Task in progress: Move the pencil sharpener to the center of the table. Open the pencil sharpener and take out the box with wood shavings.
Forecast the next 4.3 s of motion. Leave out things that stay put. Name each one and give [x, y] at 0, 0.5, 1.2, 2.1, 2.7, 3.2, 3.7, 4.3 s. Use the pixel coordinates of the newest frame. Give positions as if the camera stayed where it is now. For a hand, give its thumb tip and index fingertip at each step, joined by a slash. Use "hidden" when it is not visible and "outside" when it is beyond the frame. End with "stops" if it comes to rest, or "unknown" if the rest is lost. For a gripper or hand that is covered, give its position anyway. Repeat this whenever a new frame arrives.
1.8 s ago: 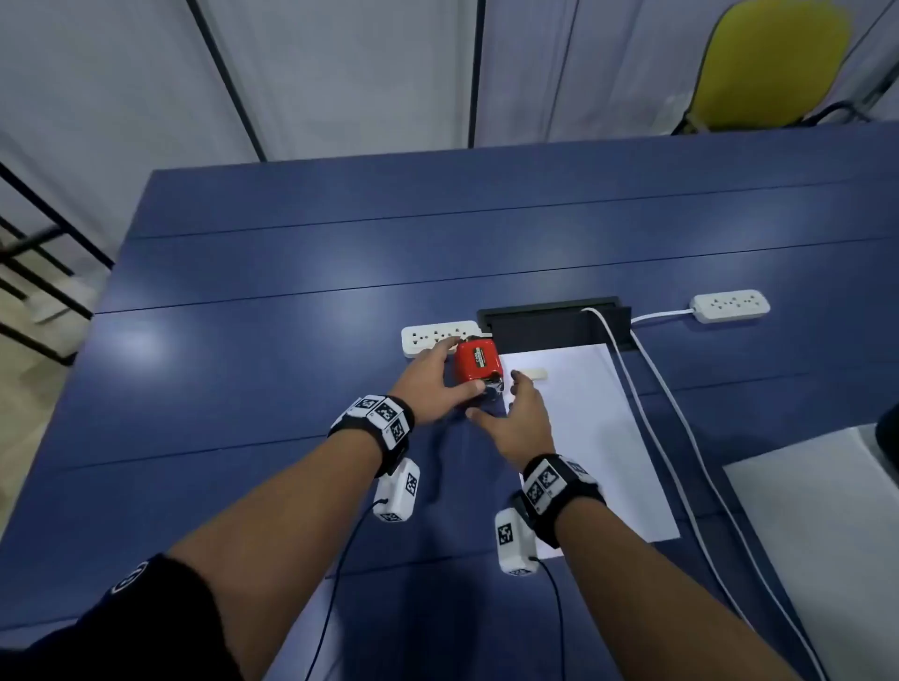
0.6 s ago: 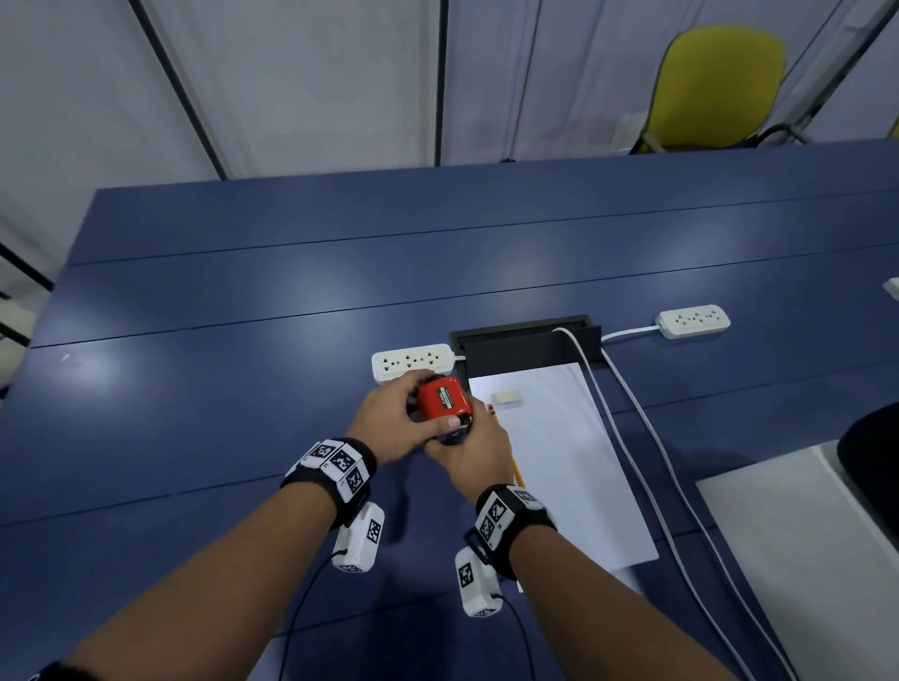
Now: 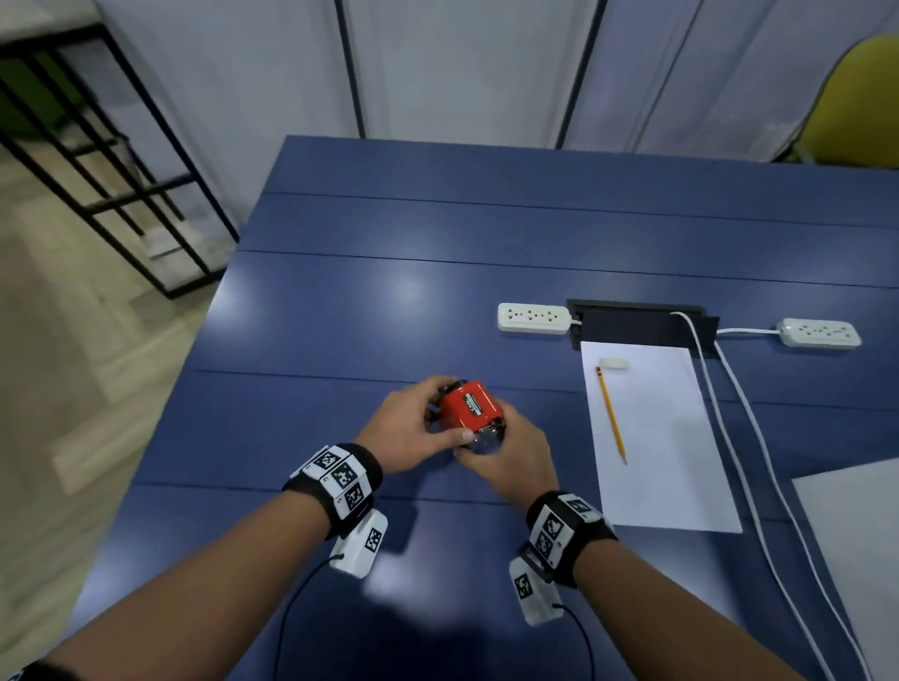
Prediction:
red pencil sharpener: [471, 411] [371, 504] [360, 571] [366, 564] stops
left hand: [475, 437]/[461, 381] [360, 542]/[355, 473] [340, 600]/[338, 548] [339, 629]/[313, 557] [344, 611]/[334, 531] [326, 623]/[341, 531] [326, 618]/[328, 515] [362, 602]/[331, 583]
right hand: [455, 449]/[471, 409] [365, 554]/[378, 494] [364, 622]/[368, 541] [417, 629]/[434, 528] [409, 615]/[410, 513] [429, 631]/[415, 521] [415, 624]/[418, 533] [381, 625]/[396, 546]

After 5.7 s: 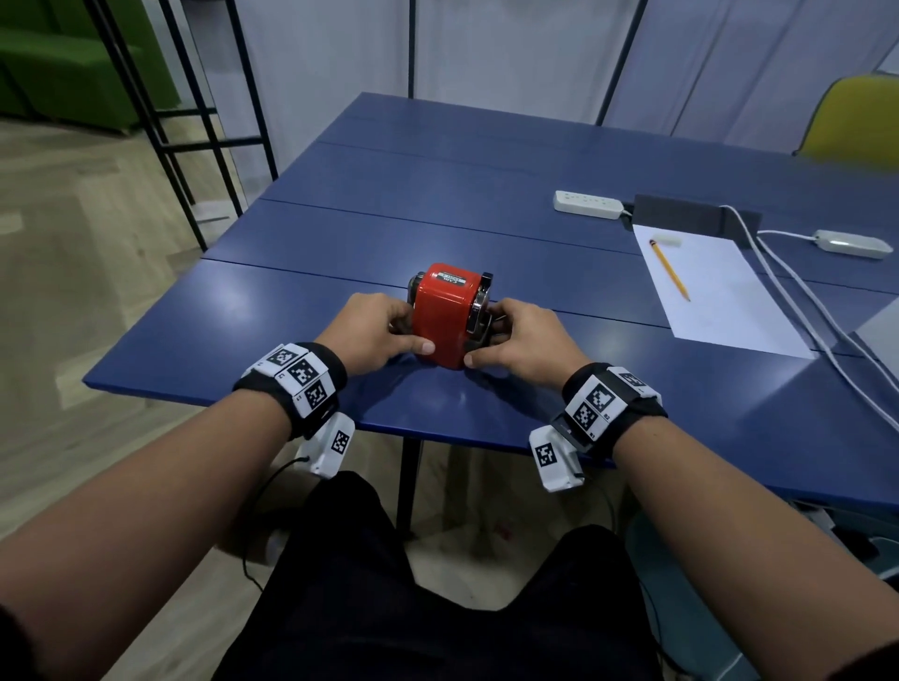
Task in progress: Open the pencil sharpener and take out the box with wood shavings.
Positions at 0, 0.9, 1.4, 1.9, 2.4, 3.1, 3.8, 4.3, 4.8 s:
clear plastic shavings box: hidden [480, 335] [482, 341] [482, 345] [477, 345] [487, 354] [471, 381] [416, 399] [356, 403]
left hand: [432, 350]/[416, 342] [465, 349]/[473, 274] [462, 348]/[472, 273] [457, 350]/[473, 276] [451, 360]/[480, 279] [450, 347]/[474, 274] [439, 398]/[416, 303] [410, 444]/[413, 350] [356, 445]/[351, 375]
right hand: [465, 367]/[481, 325] [458, 361]/[480, 322] [459, 363]/[491, 327] [462, 365]/[496, 331] [452, 363]/[487, 325] [474, 374]/[510, 340] [459, 405]/[490, 360] [410, 434]/[432, 369] [359, 440]/[381, 368]

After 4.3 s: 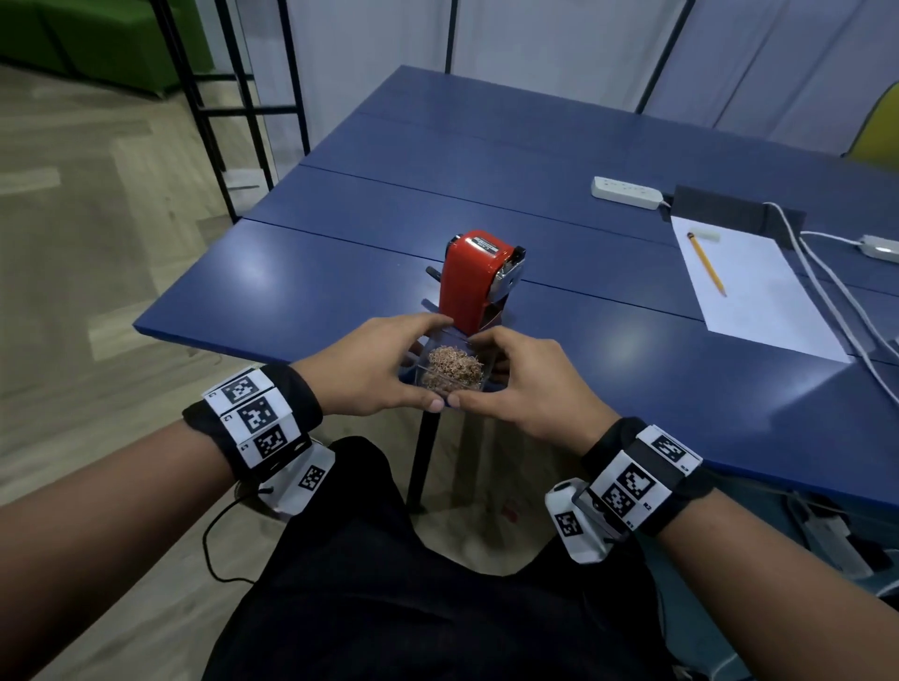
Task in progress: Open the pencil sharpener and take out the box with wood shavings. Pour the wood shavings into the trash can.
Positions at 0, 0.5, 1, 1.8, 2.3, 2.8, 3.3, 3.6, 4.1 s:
clear plastic shavings box: [452, 366] [395, 365] [339, 373] [261, 420] [280, 438] [296, 457] [296, 462] [294, 470] [294, 462]
left hand: [444, 409]/[451, 319] [393, 404]/[390, 338] [328, 410]/[324, 339] [221, 457]/[227, 391] [222, 414]/[223, 388] [244, 425]/[239, 418] [235, 424]/[238, 418] [219, 425]/[227, 415] [218, 424]/[227, 413]
right hand: [447, 398]/[469, 339] [398, 399]/[420, 334] [367, 363]/[356, 379] [284, 410]/[284, 410] [294, 430]/[300, 429] [301, 458]/[313, 445] [295, 476]/[307, 456] [307, 477]/[304, 464] [307, 477]/[304, 457]

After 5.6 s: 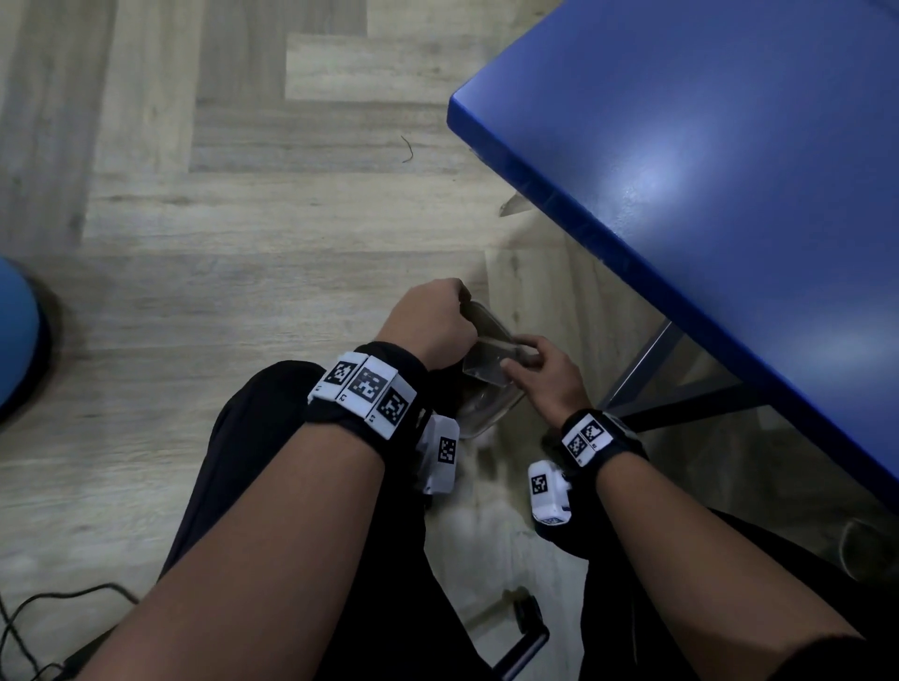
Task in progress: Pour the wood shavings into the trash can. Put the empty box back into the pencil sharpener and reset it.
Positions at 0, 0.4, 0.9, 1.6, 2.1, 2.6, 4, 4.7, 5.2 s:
clear plastic shavings box: [496, 361] [519, 375] [580, 454] outside outside outside outside outside outside
left hand: [455, 325]/[465, 298] [505, 412]/[511, 335] [548, 505]/[572, 426] outside unknown
right hand: [502, 362]/[511, 341] [534, 368]/[523, 358] [613, 472]/[602, 424] outside outside outside outside outside outside

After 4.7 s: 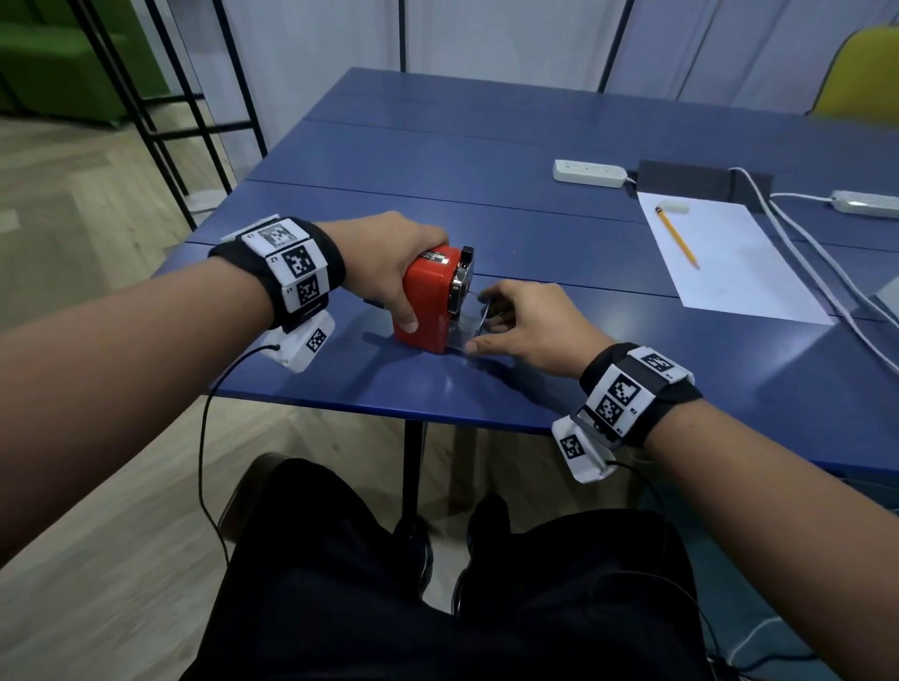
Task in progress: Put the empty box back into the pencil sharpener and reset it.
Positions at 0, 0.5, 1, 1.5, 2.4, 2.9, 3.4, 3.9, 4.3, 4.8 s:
red pencil sharpener: [434, 296] [434, 297] [432, 290] [438, 287] [439, 286] [440, 285] [436, 289] [443, 280] [447, 278] [534, 251]
clear plastic shavings box: [466, 326] [464, 324] [455, 328] [453, 323] [450, 326] [449, 324] [450, 324] [446, 320] [444, 317] [523, 284]
left hand: [416, 336]/[433, 268] [415, 336]/[438, 266] [435, 358]/[396, 282] [446, 364]/[404, 277] [438, 350]/[404, 275] [435, 344]/[400, 277] [409, 350]/[390, 304] [435, 332]/[408, 278] [431, 326]/[423, 268] [511, 287]/[508, 238]
right hand: [465, 352]/[483, 299] [458, 347]/[476, 302] [442, 355]/[479, 320] [466, 340]/[480, 321] [462, 328]/[477, 317] [463, 324]/[473, 318] [440, 341]/[464, 286] [455, 325]/[450, 257] [447, 323]/[456, 253] [525, 281]/[546, 229]

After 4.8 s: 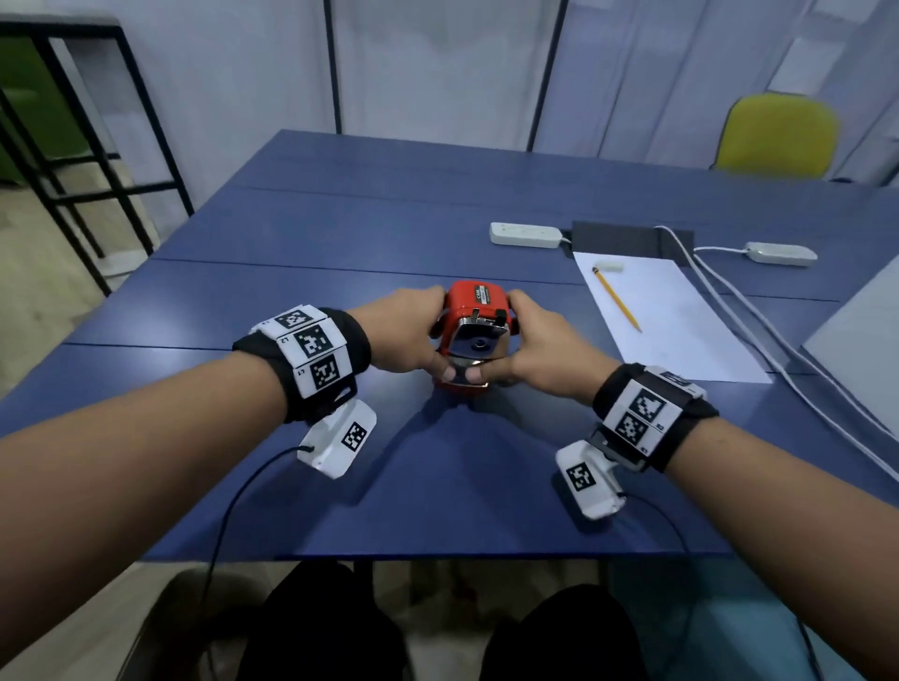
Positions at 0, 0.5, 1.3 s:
red pencil sharpener: [475, 331] [563, 248] [558, 242]
clear plastic shavings box: [465, 374] [550, 283] [553, 268]
left hand: [451, 379]/[445, 321] [546, 277]/[538, 237] [547, 268]/[536, 239]
right hand: [466, 373]/[484, 312] [557, 284]/[568, 239] [557, 269]/[566, 235]

